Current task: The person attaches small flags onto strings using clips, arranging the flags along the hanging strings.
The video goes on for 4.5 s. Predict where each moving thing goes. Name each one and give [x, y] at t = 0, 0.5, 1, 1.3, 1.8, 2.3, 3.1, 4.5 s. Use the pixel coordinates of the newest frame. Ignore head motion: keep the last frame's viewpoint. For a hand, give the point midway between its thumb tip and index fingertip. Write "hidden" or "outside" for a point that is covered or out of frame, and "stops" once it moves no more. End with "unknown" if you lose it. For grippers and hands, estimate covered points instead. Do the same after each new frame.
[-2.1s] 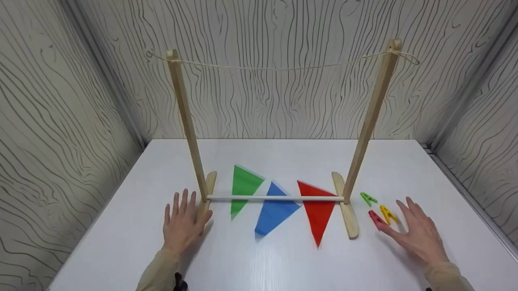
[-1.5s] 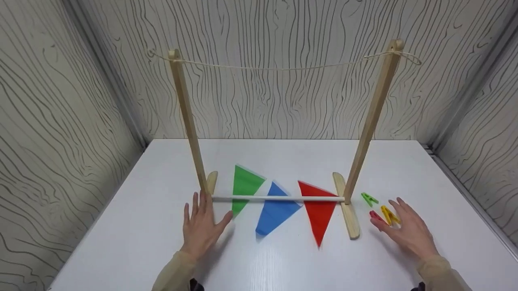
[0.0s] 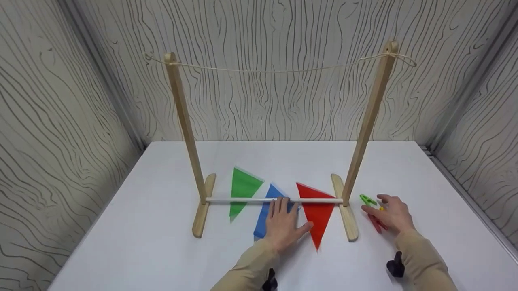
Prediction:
red triangular flag: [317, 210] [318, 210] [316, 211] [312, 215] [313, 214] [314, 218] [313, 219] [317, 230]
left hand: [310, 220] [318, 220] [314, 223] [310, 225] [316, 223] [317, 229] [315, 219] [322, 220]

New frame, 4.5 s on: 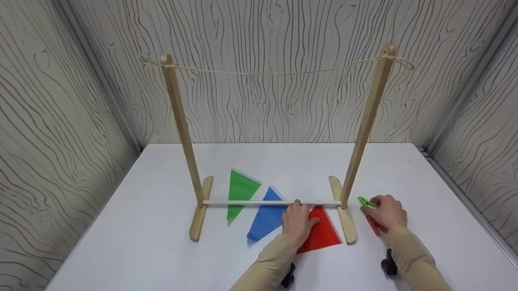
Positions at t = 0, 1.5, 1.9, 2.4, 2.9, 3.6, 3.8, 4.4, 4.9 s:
red triangular flag: [316, 233] [306, 229] [306, 218] [306, 196] [306, 185] [304, 175] [307, 171] [307, 163] [314, 156]
green clothespin: [366, 202] [369, 202] [368, 196] [365, 187] [364, 178] [370, 168] [371, 166] [372, 157] [373, 145]
left hand: [320, 222] [317, 215] [312, 207] [312, 192] [311, 177] [310, 165] [310, 162] [312, 151] [314, 142]
right hand: [373, 212] [378, 212] [375, 206] [375, 194] [376, 181] [382, 173] [385, 170] [386, 159] [388, 147]

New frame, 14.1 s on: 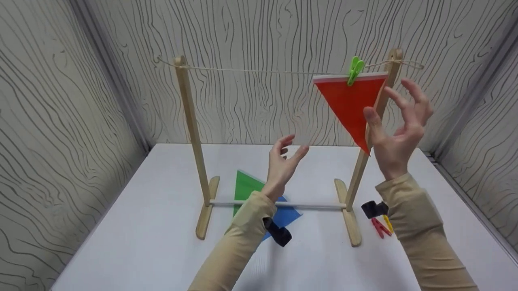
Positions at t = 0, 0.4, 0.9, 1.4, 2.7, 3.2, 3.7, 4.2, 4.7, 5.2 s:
blue triangular flag: [282, 215] [282, 215] [282, 215] [282, 215] [284, 216] [286, 217] [282, 222] [284, 222] [281, 225] [279, 229]
left hand: [307, 149] [289, 185] [285, 207] [288, 218] [290, 226] [289, 223] [284, 226] [290, 222] [289, 226] [289, 227]
right hand: [383, 106] [379, 165] [388, 207] [391, 225] [389, 233] [389, 234] stops

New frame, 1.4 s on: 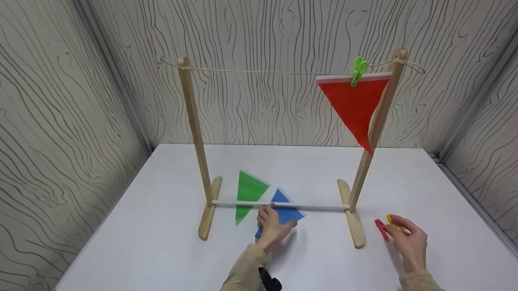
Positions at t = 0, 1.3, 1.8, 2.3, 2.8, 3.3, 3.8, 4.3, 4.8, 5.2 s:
blue triangular flag: [283, 214] [287, 217] [288, 218] [284, 223] [286, 223] [284, 226] [282, 230] [282, 232] [281, 237] [282, 238]
left hand: [291, 219] [292, 227] [292, 224] [287, 227] [292, 223] [292, 227] [292, 228] [290, 229] [292, 225] [298, 225]
right hand: [394, 227] [393, 234] [392, 235] stops

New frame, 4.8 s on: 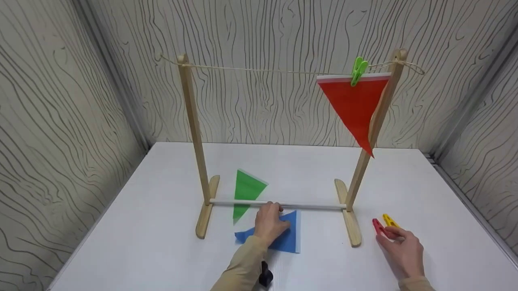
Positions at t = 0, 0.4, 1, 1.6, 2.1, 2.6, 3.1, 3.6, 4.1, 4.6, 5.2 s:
blue triangular flag: [279, 235] [280, 237] [275, 231] [276, 230] [274, 221] [273, 214] [275, 204] [277, 194] [277, 186] [279, 179] [282, 165]
red clothespin: [379, 227] [379, 227] [379, 227] [378, 228] [377, 225] [375, 221] [372, 214] [368, 204] [369, 197] [368, 189] [363, 177]
left hand: [290, 224] [296, 224] [295, 224] [294, 218] [290, 207] [284, 194] [281, 194] [278, 185] [276, 175] [275, 165] [271, 154]
right hand: [388, 238] [388, 238] [388, 238] [386, 239] [389, 237] [386, 234] [382, 226] [377, 217] [377, 209] [375, 202] [371, 191]

